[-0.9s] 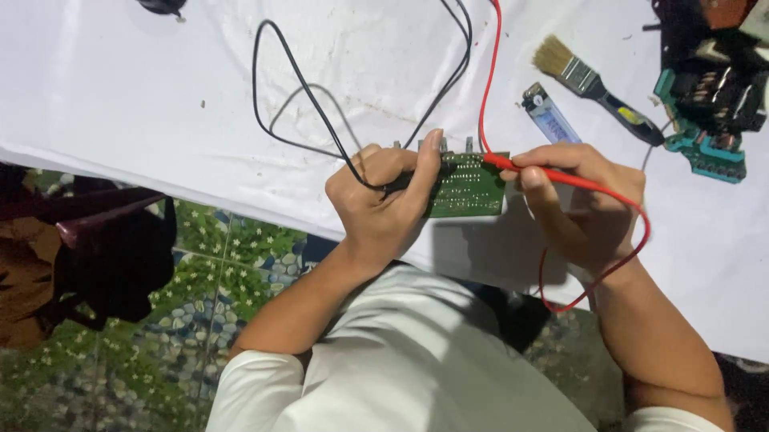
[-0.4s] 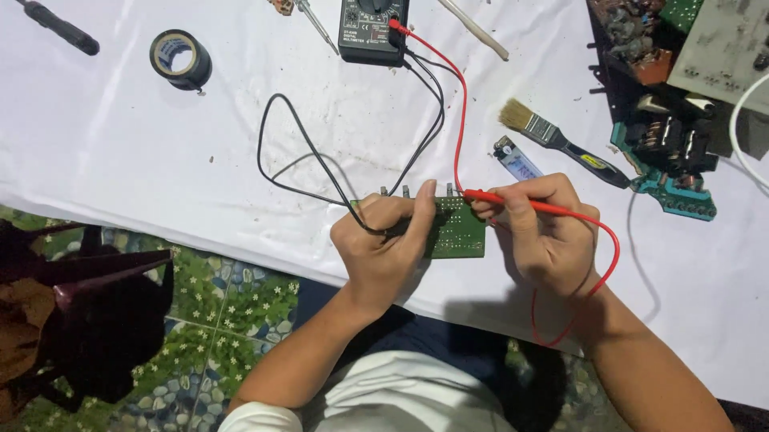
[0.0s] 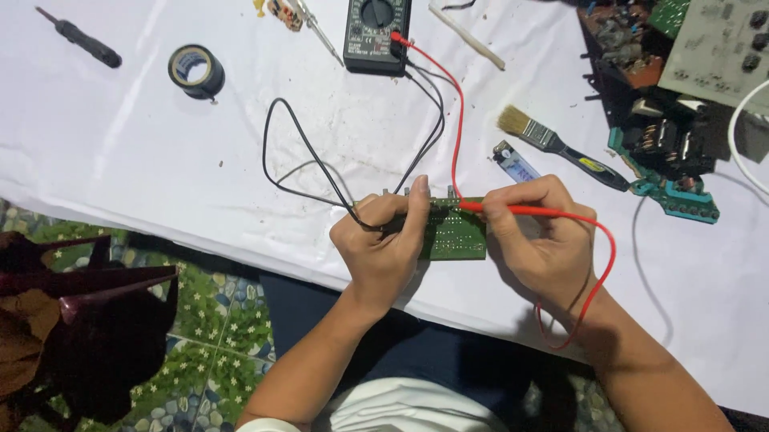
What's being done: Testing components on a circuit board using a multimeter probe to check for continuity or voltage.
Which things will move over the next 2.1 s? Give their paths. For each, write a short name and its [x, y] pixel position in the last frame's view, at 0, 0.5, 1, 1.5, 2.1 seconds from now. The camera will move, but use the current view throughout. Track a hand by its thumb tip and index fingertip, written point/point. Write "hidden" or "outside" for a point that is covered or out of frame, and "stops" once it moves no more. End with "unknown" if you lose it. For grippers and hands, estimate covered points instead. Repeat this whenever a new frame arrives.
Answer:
left hand: [427, 180]/[424, 220] [419, 183]/[418, 225] [416, 182]/[416, 226] stops

